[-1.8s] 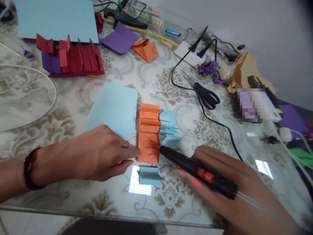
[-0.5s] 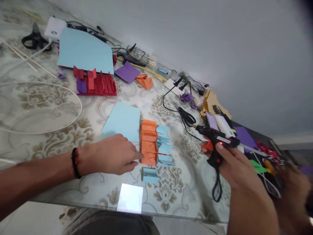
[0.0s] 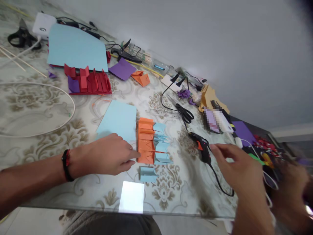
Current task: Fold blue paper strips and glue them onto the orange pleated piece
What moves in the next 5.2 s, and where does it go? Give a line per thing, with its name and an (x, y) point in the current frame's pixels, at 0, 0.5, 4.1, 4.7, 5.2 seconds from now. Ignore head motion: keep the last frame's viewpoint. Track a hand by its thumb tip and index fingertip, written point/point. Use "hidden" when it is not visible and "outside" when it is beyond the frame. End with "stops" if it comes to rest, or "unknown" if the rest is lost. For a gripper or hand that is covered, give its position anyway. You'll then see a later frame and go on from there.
small folded blue paper piece: (148, 174) (157, 162) (144, 145) stops
right hand: (205, 147)/(205, 151) (162, 161)/(156, 162) (156, 141)/(151, 145) (156, 142)/(153, 143) (154, 142)/(151, 147)

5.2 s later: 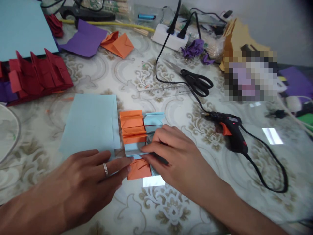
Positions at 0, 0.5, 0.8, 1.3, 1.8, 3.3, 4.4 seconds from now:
right hand: (144, 149)/(143, 155) (143, 150)/(144, 155) (142, 149)/(141, 152) (142, 149)/(137, 147) (143, 150)/(138, 148) (140, 134)/(138, 135) (140, 134)/(138, 135)

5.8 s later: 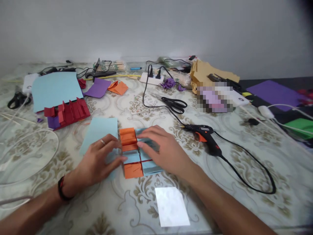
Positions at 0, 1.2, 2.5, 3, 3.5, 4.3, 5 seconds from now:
left hand: (122, 154)/(122, 151) (132, 172)/(132, 173) (132, 175)/(132, 178) (130, 175)/(135, 177) (131, 175)/(134, 176) (130, 176)/(138, 173) (129, 176)/(138, 174)
right hand: (137, 143)/(135, 142) (134, 165)/(137, 169) (138, 162)/(139, 171) (139, 163)/(139, 169) (138, 166)/(143, 172) (159, 126)/(160, 136) (148, 153)/(149, 158)

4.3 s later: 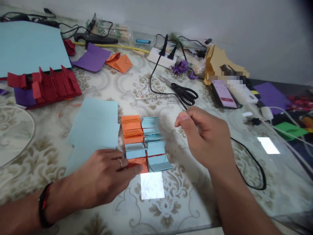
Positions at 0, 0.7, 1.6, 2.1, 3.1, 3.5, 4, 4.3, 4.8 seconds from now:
small folded blue paper piece: (135, 150) (135, 150) (126, 112) (127, 109) stops
orange and blue pleated paper piece: (144, 143) (144, 143) (131, 107) (144, 96) stops
light blue paper sheet: (93, 148) (93, 148) (96, 146) (108, 152) (134, 139) (137, 142) (136, 146) (143, 156) (147, 141)
left hand: (131, 173)/(141, 170) (130, 174)/(142, 171) (102, 139)/(103, 108) (105, 139)/(102, 134) (113, 126)/(112, 121) (119, 133)/(114, 117) (119, 134)/(115, 115) (124, 146)/(124, 127) (129, 161)/(130, 147)
right hand: (179, 116)/(177, 129) (154, 147)/(155, 153) (139, 109)/(139, 110) (142, 155)/(133, 137) (154, 169)/(148, 161) (160, 153)/(152, 141) (156, 173)/(153, 154) (160, 166)/(157, 153) (155, 149)/(157, 151)

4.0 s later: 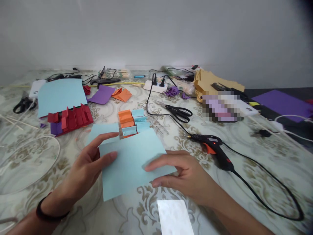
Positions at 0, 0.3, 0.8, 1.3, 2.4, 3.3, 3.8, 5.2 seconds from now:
light blue paper sheet: (134, 163) (140, 172) (143, 158) (142, 161) (146, 195) (146, 209) (148, 208) (148, 212)
left hand: (119, 152)/(118, 137) (123, 162)/(124, 147) (128, 175)/(129, 163) (130, 170)/(127, 177) (142, 192)/(137, 206) (134, 180)/(136, 173) (133, 177)/(135, 174) (133, 176)/(139, 171)
right hand: (148, 185)/(144, 168) (152, 179)/(146, 167) (147, 165)/(150, 167) (146, 159)/(152, 138) (141, 171)/(147, 178) (136, 182)/(141, 188) (137, 175)/(145, 186) (143, 168)/(156, 185)

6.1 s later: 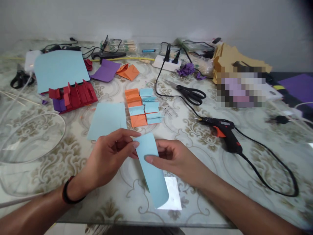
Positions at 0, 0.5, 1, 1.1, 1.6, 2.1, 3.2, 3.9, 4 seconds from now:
light blue paper sheet: (152, 170) (159, 162) (147, 142) (147, 139) (150, 135) (157, 143) (151, 160) (148, 175) (154, 179)
left hand: (139, 142)/(141, 136) (137, 148)/(145, 145) (136, 140)/(137, 137) (135, 139)/(136, 137) (131, 134)/(132, 131) (126, 124)/(131, 125) (143, 159)/(152, 154) (148, 157)/(144, 164) (149, 160)/(146, 168)
right hand: (143, 158)/(144, 157) (149, 157)/(147, 152) (153, 154)/(150, 146) (154, 150)/(150, 136) (157, 158)/(156, 143) (165, 139)/(164, 127) (155, 145)/(158, 149) (151, 149)/(154, 152) (151, 151)/(154, 153)

